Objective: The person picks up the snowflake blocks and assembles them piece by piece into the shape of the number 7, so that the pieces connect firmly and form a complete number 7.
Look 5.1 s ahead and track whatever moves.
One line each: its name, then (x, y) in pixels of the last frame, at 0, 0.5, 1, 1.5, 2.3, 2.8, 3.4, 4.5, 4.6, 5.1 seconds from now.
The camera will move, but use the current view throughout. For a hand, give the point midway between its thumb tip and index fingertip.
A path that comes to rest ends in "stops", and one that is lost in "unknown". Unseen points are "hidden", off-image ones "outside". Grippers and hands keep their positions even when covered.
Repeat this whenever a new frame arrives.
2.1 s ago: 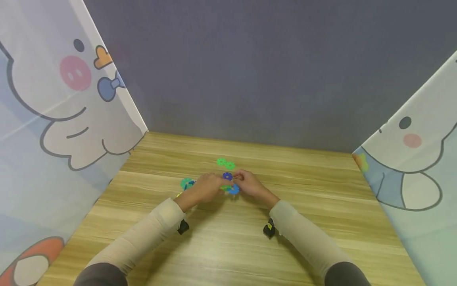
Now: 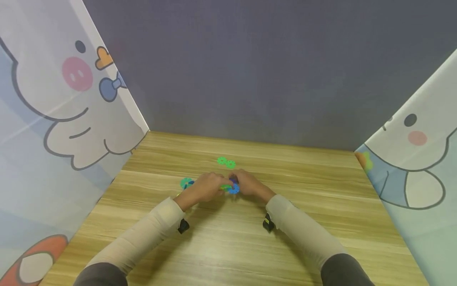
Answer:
dark blue snowflake block: (233, 180) (238, 180) (241, 182) (242, 184) (242, 184) (242, 182) (242, 180) (240, 179) stops
left hand: (227, 193) (230, 193) (229, 190) (228, 189) (230, 187) (230, 188) (232, 185) (231, 182) stops
right hand: (228, 185) (238, 187) (240, 187) (242, 189) (241, 188) (241, 187) (242, 185) (239, 184) stops

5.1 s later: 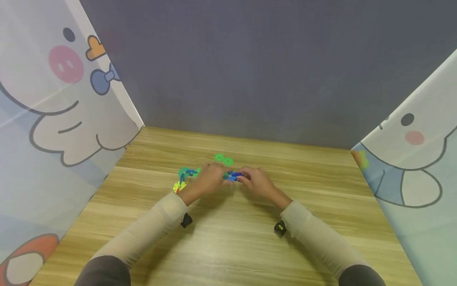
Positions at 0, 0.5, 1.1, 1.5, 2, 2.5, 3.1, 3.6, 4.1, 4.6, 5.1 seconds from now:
multicolored snowflake block chain: (207, 175) (202, 176) (197, 176) (197, 176) (198, 179) (199, 179) (198, 180) (200, 180) (198, 180) (196, 178) (194, 177)
dark blue snowflake block: (236, 175) (232, 178) (227, 179) (228, 181) (230, 182) (230, 183) (229, 184) (230, 185) (229, 184) (227, 180) (225, 178)
green snowflake block: (228, 161) (228, 161) (228, 161) (228, 161) (228, 161) (227, 163) (228, 163) (227, 162) (231, 166) (233, 170) (234, 176)
left hand: (233, 179) (232, 183) (225, 183) (226, 184) (227, 186) (227, 187) (226, 188) (227, 189) (227, 188) (225, 185) (224, 184)
right hand: (237, 180) (233, 183) (234, 177) (231, 169) (230, 167) (226, 167) (228, 166) (227, 164) (231, 166) (231, 170) (234, 175)

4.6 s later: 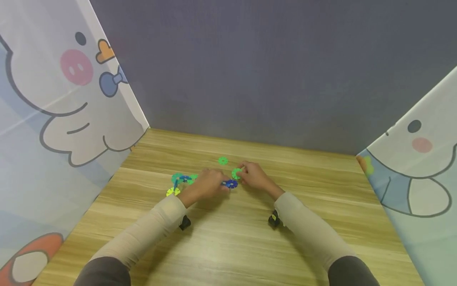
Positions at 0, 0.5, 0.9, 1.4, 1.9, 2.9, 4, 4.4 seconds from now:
left hand: (229, 188) (228, 187) (227, 185) (228, 183) (229, 182) (226, 180) (228, 179) (230, 181)
right hand: (236, 173) (238, 179) (239, 182) (241, 180) stops

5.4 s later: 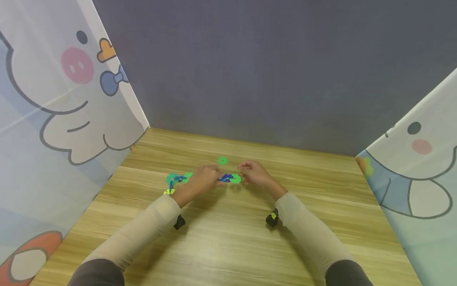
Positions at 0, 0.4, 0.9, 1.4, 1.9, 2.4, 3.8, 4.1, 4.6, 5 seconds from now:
green snowflake block: (223, 160) (223, 160) (223, 160) (222, 160) (225, 161) (227, 163) (236, 167) (238, 167) (243, 173) (246, 176)
right hand: (237, 169) (231, 162) (225, 160) (221, 161) (223, 160) (226, 163) (236, 172) (239, 172) (243, 178) (245, 181)

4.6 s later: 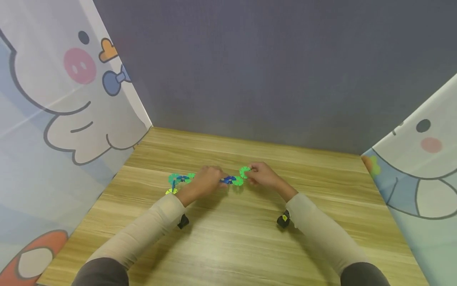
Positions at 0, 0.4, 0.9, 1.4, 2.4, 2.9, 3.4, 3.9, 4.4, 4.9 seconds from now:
multicolored snowflake block chain: (199, 178) (198, 177) (199, 175) (202, 175) (221, 167) (229, 163) (234, 161) (234, 162) (244, 165) (249, 177)
dark blue snowflake block: (230, 180) (230, 178) (231, 177) (233, 176) (244, 170) (251, 166) (256, 165) (253, 172) (256, 180) (253, 192)
green snowflake block: (238, 181) (238, 180) (239, 178) (242, 177) (253, 173) (261, 170) (264, 170) (261, 178) (262, 191) (253, 206)
green snowflake block: (245, 172) (248, 174) (250, 177) (251, 175) (261, 173) (269, 171) (272, 171) (269, 181) (268, 197) (256, 214)
left hand: (227, 184) (227, 183) (228, 181) (230, 180) (230, 169) (202, 158) (198, 162) (199, 155) (215, 149) (231, 153)
right hand: (245, 176) (248, 179) (249, 182) (251, 182) (259, 178) (267, 175) (271, 174) (267, 188) (268, 208) (253, 222)

